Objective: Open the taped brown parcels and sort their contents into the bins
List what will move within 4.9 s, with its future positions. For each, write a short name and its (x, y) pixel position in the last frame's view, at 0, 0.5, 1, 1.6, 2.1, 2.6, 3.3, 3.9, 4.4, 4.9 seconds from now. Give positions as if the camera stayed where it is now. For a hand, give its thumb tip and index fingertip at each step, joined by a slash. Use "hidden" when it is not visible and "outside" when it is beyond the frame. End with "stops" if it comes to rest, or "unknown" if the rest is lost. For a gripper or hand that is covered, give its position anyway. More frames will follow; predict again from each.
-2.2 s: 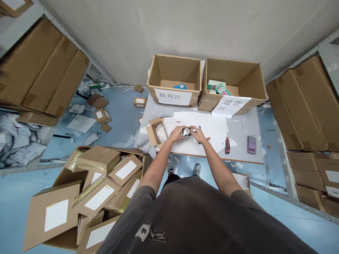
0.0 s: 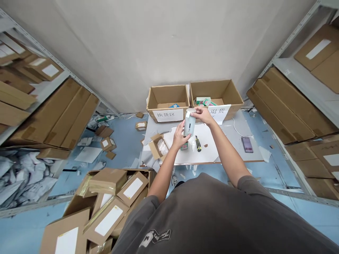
light blue tumbler: (189, 123) (186, 117) (190, 115) (190, 115) (192, 116) (192, 116) (192, 116) (190, 118) stops
left hand: (190, 134)/(184, 120) (190, 129)/(180, 114) (194, 128)/(183, 112) (196, 129)/(183, 110) (196, 130)/(186, 111) (197, 132)/(191, 114) (198, 132)/(187, 112) (197, 132)/(184, 113) (194, 134)/(181, 113) (188, 124)/(176, 109)
right hand: (190, 114)/(192, 112) (191, 125)/(191, 108) (192, 125)/(192, 107) (192, 126)/(194, 106) (193, 125)/(198, 105) (193, 126)/(196, 106) (191, 129)/(196, 107) (188, 129)/(194, 107) (188, 131)/(193, 108) (189, 128)/(191, 110)

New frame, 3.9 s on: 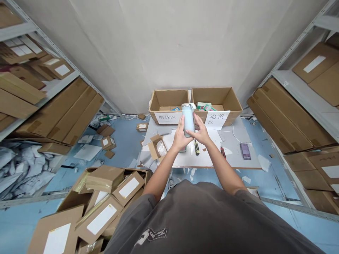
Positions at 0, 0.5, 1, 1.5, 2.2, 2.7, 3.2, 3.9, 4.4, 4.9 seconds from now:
light blue tumbler: (189, 120) (188, 120) (188, 123) (181, 133) (182, 135) (184, 140) (183, 144) (182, 144) (182, 144) hidden
left hand: (195, 134)/(183, 115) (192, 136)/(181, 115) (186, 127)/(176, 111) unknown
right hand: (186, 131)/(193, 111) (187, 132)/(193, 111) (188, 130)/(190, 113) (183, 140)/(184, 125) (187, 141)/(184, 138) (187, 141)/(184, 140) (187, 143)/(184, 139) (186, 143)/(183, 139) (187, 143)/(187, 138) (185, 148)/(183, 146)

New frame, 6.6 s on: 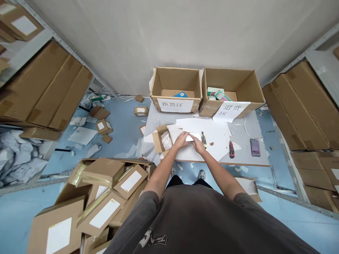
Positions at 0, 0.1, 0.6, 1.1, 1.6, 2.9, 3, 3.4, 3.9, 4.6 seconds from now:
small white and green product box: (190, 138) (190, 138) (209, 97) (246, 94) (249, 100) (249, 100) (249, 100) (249, 100) hidden hidden
open brown shipping box with white padding: (163, 140) (163, 140) (163, 140) (163, 140) (163, 140) (166, 140) (167, 140) (179, 139) (210, 147) (300, 204)
left hand: (189, 143)/(191, 136) (190, 141)/(191, 134) (214, 99)/(218, 89) (252, 91)/(260, 79) (224, 92)/(227, 76) (163, 156)/(167, 155) (164, 156)/(167, 155) (173, 155)/(175, 156) (199, 160)/(200, 162) (275, 201)/(277, 203)
right hand: (193, 143)/(189, 134) (193, 141)/(190, 133) (218, 101)/(216, 89) (256, 92)/(259, 79) (240, 88)/(245, 74) (173, 153)/(172, 151) (175, 153)/(173, 151) (184, 156)/(183, 153) (210, 165)/(209, 161) (287, 215)/(285, 209)

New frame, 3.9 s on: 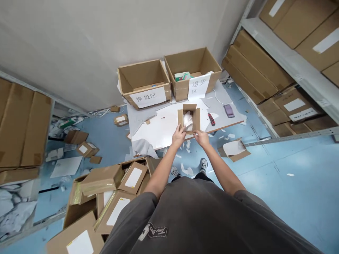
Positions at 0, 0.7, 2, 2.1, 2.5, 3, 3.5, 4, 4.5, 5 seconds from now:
open brown shipping box with white padding: (189, 119) (254, 137) (236, 147) stops
taped brown parcel with white labels: (77, 240) (77, 240) (77, 240) (77, 240) (77, 240) (90, 241) (99, 229) (99, 228) (59, 243) (98, 156)
left hand: (185, 134)/(186, 135) (252, 142)/(254, 143) (177, 133)/(172, 123) (162, 145)/(153, 136) (128, 222)/(108, 230) (112, 242)/outside (94, 248)/outside (96, 249)/outside outside (115, 183)/(85, 182)
right hand: (195, 134)/(193, 132) (262, 148)/(261, 144) (202, 120)/(201, 108) (183, 124)/(179, 112) (129, 180)/(110, 178) (106, 213)/(81, 219) (86, 236)/(57, 248) (94, 236)/(71, 242) (70, 247)/(44, 245) (120, 167)/(104, 152)

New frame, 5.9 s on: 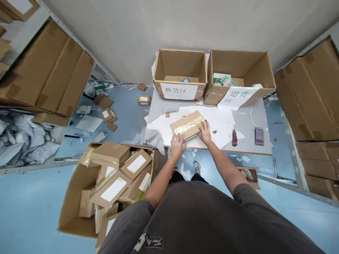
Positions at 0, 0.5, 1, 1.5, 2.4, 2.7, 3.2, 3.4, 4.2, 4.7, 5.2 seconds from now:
left hand: (183, 143)/(183, 134) (177, 137)/(183, 127) (189, 147)/(187, 134) (182, 125)/(181, 118) (182, 134)/(182, 123) (181, 122)/(180, 113) (186, 141)/(182, 128) (184, 138)/(182, 127) (183, 133)/(179, 122) (177, 119)/(171, 112) (178, 134)/(176, 126)
right hand: (199, 134)/(197, 127) (182, 148)/(187, 135) (194, 146)/(193, 133) (194, 123)/(192, 117) (191, 132)/(190, 125) (193, 120)/(192, 113) (193, 140)/(191, 128) (194, 137)/(191, 128) (189, 132)/(190, 121) (189, 117)/(190, 110) (191, 130)/(191, 122)

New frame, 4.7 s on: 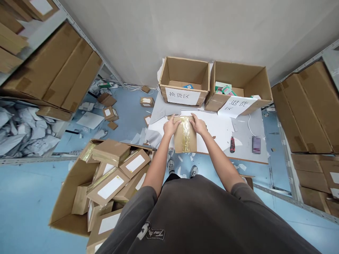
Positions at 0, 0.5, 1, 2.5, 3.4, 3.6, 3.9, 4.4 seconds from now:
taped brown parcel with white labels: (185, 134) (185, 130) (185, 130) (186, 129) (190, 128) (187, 131) (187, 131) (185, 128)
left hand: (179, 122)/(173, 115) (179, 137)/(177, 129) (182, 147)/(181, 136) unknown
right hand: (190, 121)/(191, 115) (191, 134)/(192, 126) (190, 146)/(190, 135) (186, 147)/(183, 138) (185, 146)/(181, 137) (188, 148)/(186, 137) (191, 147)/(194, 133) (186, 146)/(184, 132)

